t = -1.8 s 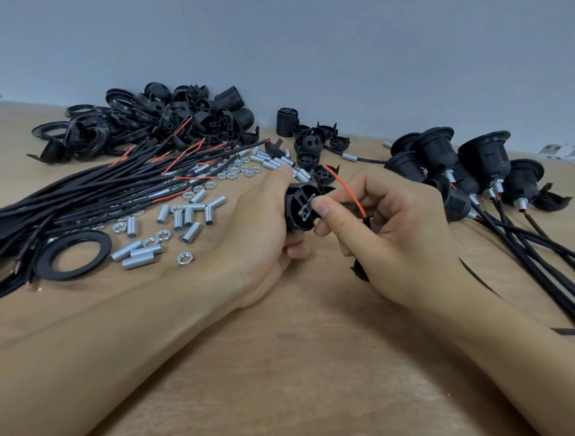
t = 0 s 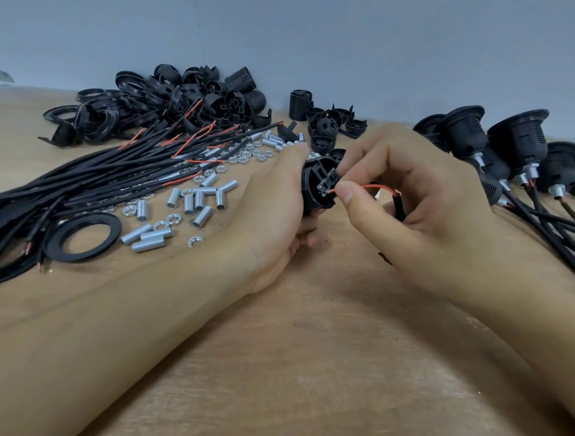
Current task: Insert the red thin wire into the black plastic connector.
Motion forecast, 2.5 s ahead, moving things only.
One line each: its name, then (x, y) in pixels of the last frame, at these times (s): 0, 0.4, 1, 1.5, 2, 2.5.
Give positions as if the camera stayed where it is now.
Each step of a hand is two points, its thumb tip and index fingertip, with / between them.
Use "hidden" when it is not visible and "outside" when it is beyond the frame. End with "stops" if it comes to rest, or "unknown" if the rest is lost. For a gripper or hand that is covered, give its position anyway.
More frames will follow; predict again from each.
black threaded socket shell: (319, 183) (318, 188) (310, 179) (300, 170) (296, 159) (320, 173)
black cable with red wire: hidden (385, 213) (484, 291) (454, 288) (339, 174) hidden
black socket cap with metal stem: hidden hidden (405, 258) (367, 210) (374, 178) (361, 188)
left hand: (308, 146)/(312, 182) (299, 140)/(311, 180) (299, 130)/(292, 172) (283, 120)/(280, 163) (292, 101)/(290, 143) (324, 122)/(325, 146)

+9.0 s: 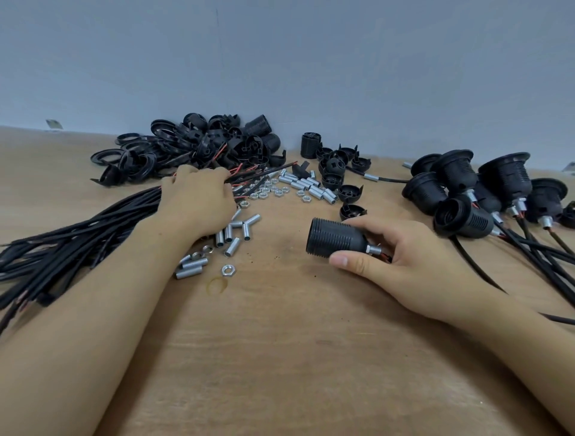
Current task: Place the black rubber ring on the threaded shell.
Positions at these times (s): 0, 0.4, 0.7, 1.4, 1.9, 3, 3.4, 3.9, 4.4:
black threaded socket shell: (327, 238) (327, 241) (327, 243) (336, 222) (352, 208) (352, 213) (358, 207) (351, 223) (342, 228)
black cable with red wire: (386, 258) (384, 259) (385, 259) (393, 248) (409, 238) (411, 240) (416, 237) hidden hidden
black socket cap with metal stem: (358, 244) (356, 246) (357, 247) (365, 230) (383, 219) (383, 222) (388, 216) (382, 228) (373, 226)
black socket ring: hidden hidden (179, 154) (268, 159) (330, 201) (331, 209) (335, 207) (328, 223) (318, 230)
left hand: (223, 183)/(223, 180) (207, 181)/(207, 164) (172, 164)/(178, 139) (272, 161)/(273, 148) (324, 205)/(328, 190) (321, 206)/(336, 178) (324, 206)/(337, 181) (330, 199)/(341, 206) (325, 194)/(338, 224)
right hand: (335, 257)/(329, 239) (335, 261)/(328, 241) (336, 262)/(329, 241) (345, 241)/(338, 214) (355, 228)/(356, 196) (357, 233)/(352, 197) (363, 225)/(363, 204) (358, 246)/(356, 199) (365, 234)/(352, 198)

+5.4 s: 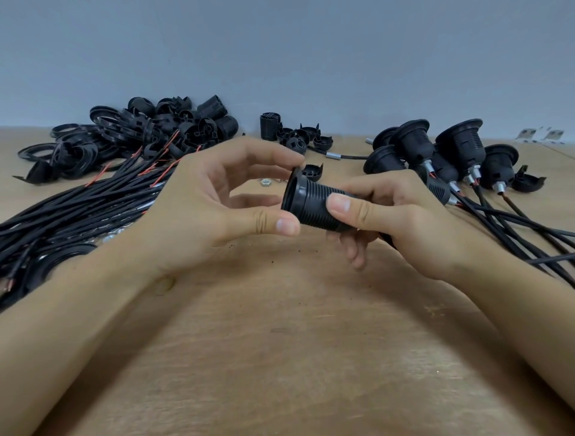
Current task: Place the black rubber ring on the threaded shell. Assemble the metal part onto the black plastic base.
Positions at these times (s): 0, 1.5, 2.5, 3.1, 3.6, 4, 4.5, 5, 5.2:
black threaded socket shell: (314, 204) (318, 200) (443, 80) (432, 139) (445, 132) stops
black cable with red wire: (388, 240) hidden (480, 272) (454, 257) (501, 209) stops
black socket cap with metal stem: (349, 216) (344, 210) (464, 101) (456, 129) (449, 150) stops
black socket ring: (292, 195) (298, 196) (433, 69) (439, 95) (443, 116) stops
threaded metal tube: hidden hidden hidden hidden hidden hidden (311, 180) (303, 189) (302, 189)
metal hex nut: hidden hidden hidden hidden hidden hidden (268, 173) (292, 187) (290, 188)
left hand: (299, 228)/(299, 166) (228, 115)/(269, 150) (287, 183)/(281, 146) (235, 195)/(239, 172) (228, 185)/(232, 177) (229, 181)/(235, 181) (261, 176)/(268, 161) (287, 192)/(294, 181) (283, 188)/(287, 171)
right hand: (330, 200)/(319, 220) (330, 185)/(316, 211) (439, 100)/(446, 89) (410, 144)/(415, 117) (295, 170)/(302, 183) (287, 154)/(282, 152) (315, 184)/(314, 181) (304, 199)/(301, 186) (303, 196)/(296, 172)

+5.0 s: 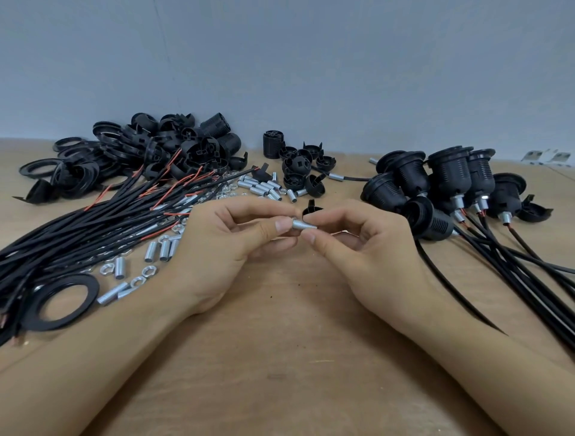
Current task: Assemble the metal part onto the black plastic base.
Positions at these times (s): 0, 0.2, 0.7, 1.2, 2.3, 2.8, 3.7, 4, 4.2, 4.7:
threaded metal tube: (304, 225) (302, 225) (300, 221) (302, 216) (304, 219) (303, 219) (303, 220) (309, 218) stops
metal hex nut: (293, 223) (291, 223) (290, 221) (292, 214) (294, 217) (292, 217) (296, 219) (301, 217) (307, 216) (310, 220)
left hand: (288, 228)/(295, 215) (283, 224)/(288, 205) (284, 223)/(293, 207) (282, 216)/(293, 207) (283, 217)/(292, 205) (286, 219)/(290, 209) (294, 235)/(291, 210) (256, 232)/(278, 193) (247, 246)/(279, 183) (250, 239)/(273, 179)
right hand: (304, 234)/(301, 222) (303, 231)/(297, 210) (308, 222)/(303, 196) (311, 225)/(306, 209) (314, 222)/(307, 208) (311, 225)/(304, 210) (314, 223)/(306, 217) (320, 211)/(310, 226) (322, 208)/(311, 224) (322, 207)/(313, 231)

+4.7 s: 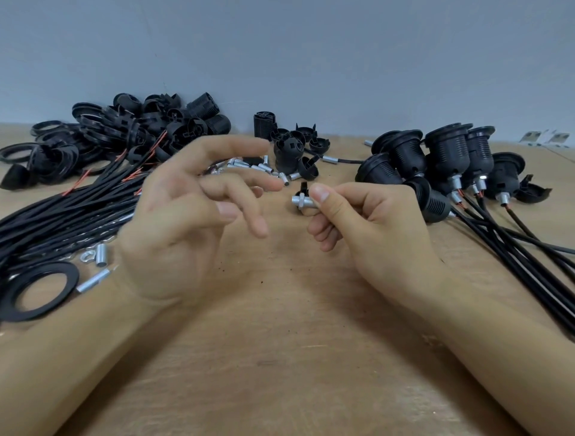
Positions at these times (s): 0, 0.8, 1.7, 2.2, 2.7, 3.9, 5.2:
threaded metal tube: (303, 200) (303, 205) (338, 171) (344, 162) (304, 198) (309, 203) (329, 216)
metal hex nut: (301, 200) (303, 205) (339, 171) (345, 161) (305, 198) (308, 203) (325, 216)
black plastic base cap: (304, 206) (304, 206) (304, 206) (298, 190) (286, 198) (294, 203) (309, 215)
left hand: (236, 222)/(261, 158) (276, 230)/(289, 160) (275, 187)/(281, 178) (293, 181)/(289, 169) (271, 198)/(284, 180) (286, 207)/(291, 184) (315, 236)/(308, 200)
right hand: (314, 187)/(305, 212) (314, 190)/(307, 216) (352, 167)/(342, 174) (351, 168)/(353, 160) (314, 203)/(308, 186) (318, 189)/(321, 228) (324, 193)/(351, 239)

